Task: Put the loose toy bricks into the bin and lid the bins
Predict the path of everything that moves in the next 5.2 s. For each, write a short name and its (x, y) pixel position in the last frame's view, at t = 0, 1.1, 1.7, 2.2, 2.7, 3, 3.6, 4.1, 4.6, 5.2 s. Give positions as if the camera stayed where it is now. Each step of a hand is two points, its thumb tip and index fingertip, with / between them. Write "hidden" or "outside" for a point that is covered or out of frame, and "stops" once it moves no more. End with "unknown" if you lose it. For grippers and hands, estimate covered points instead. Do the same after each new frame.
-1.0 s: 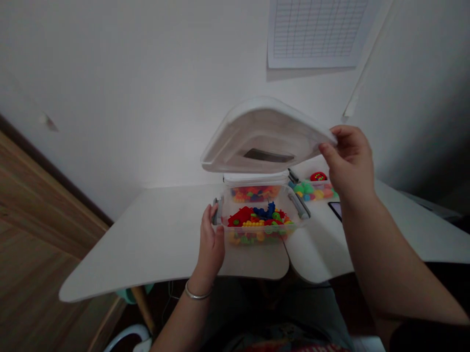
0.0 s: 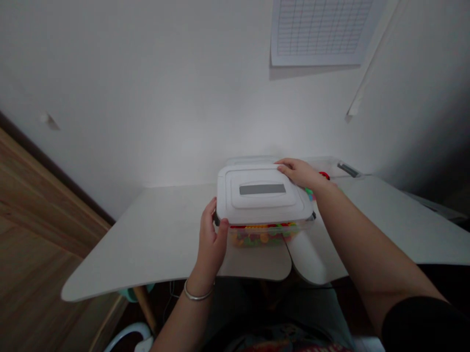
clear bin of toy bricks: (262, 233) (262, 233) (262, 233) (262, 233) (262, 233) (262, 233) (219, 245) (185, 239) (191, 209) (190, 205)
white lid with gray handle: (263, 193) (264, 209) (263, 210) (262, 211) (262, 210) (262, 210) (236, 210) (197, 206) (188, 187) (187, 182)
left hand: (225, 219)/(218, 201) (223, 225)/(225, 214) (226, 212)/(224, 200) (226, 213)/(220, 195) unknown
right hand: (278, 168)/(273, 166) (284, 189)/(282, 187) (297, 209)/(302, 195) (295, 209)/(297, 190) (297, 209)/(293, 189) (296, 209)/(291, 191) (276, 208)/(274, 191) (258, 225)/(256, 210) (259, 229)/(253, 221) (259, 229)/(253, 224)

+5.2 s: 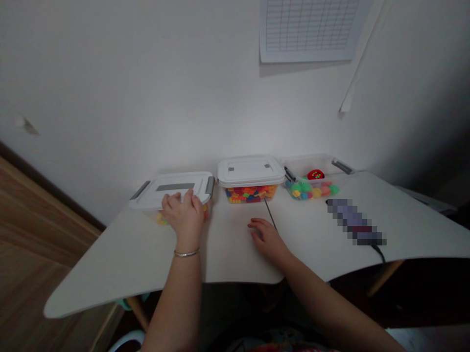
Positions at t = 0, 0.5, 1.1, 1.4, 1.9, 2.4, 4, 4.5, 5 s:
clear bin of toy bricks: (178, 212) (185, 198) stops
white lid with gray handle: (175, 188) (183, 177) stops
clear bin of colored balls: (314, 179) (314, 179) (313, 175) (315, 178) (327, 199) (283, 218) (247, 225) stops
left hand: (193, 198)/(190, 192) (205, 187)/(200, 180) (239, 201)/(241, 183) (241, 202)/(245, 185) (241, 205)/(244, 187) (245, 210)/(251, 208) (203, 213)/(204, 201) (228, 216)/(226, 200) (232, 218)/(230, 212)
right hand: (254, 233)/(247, 228) (259, 226)/(254, 216) (300, 186)/(303, 176) (304, 182)/(304, 178) (309, 204)/(308, 198) (277, 244)/(268, 238) (268, 235)/(265, 234) (282, 196)/(276, 193) (284, 183)/(282, 182)

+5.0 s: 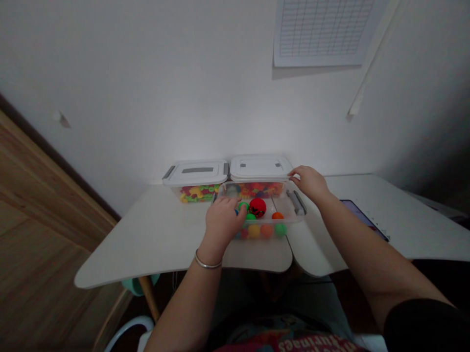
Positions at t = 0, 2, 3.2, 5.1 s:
clear bin of colored balls: (259, 211) (259, 211) (261, 232) (301, 219)
white lid with gray handle: (261, 165) (261, 201) (261, 201) (301, 201)
left hand: (243, 205)/(241, 201) (224, 205)/(223, 193) (228, 203)/(226, 189) (254, 211)/(254, 195)
right hand: (291, 178)/(290, 177) (282, 183)/(279, 180) (292, 201)/(288, 184) unknown

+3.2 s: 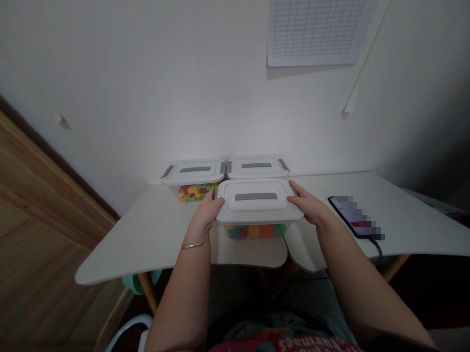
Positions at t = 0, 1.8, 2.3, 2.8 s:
clear bin of colored balls: (256, 228) (294, 214) (316, 213) (313, 205)
white lid with gray handle: (256, 198) (294, 197) (316, 196) (313, 189)
left hand: (224, 200)/(223, 187) (249, 208)/(249, 193) (276, 209)/(271, 199) (283, 201)/(277, 200)

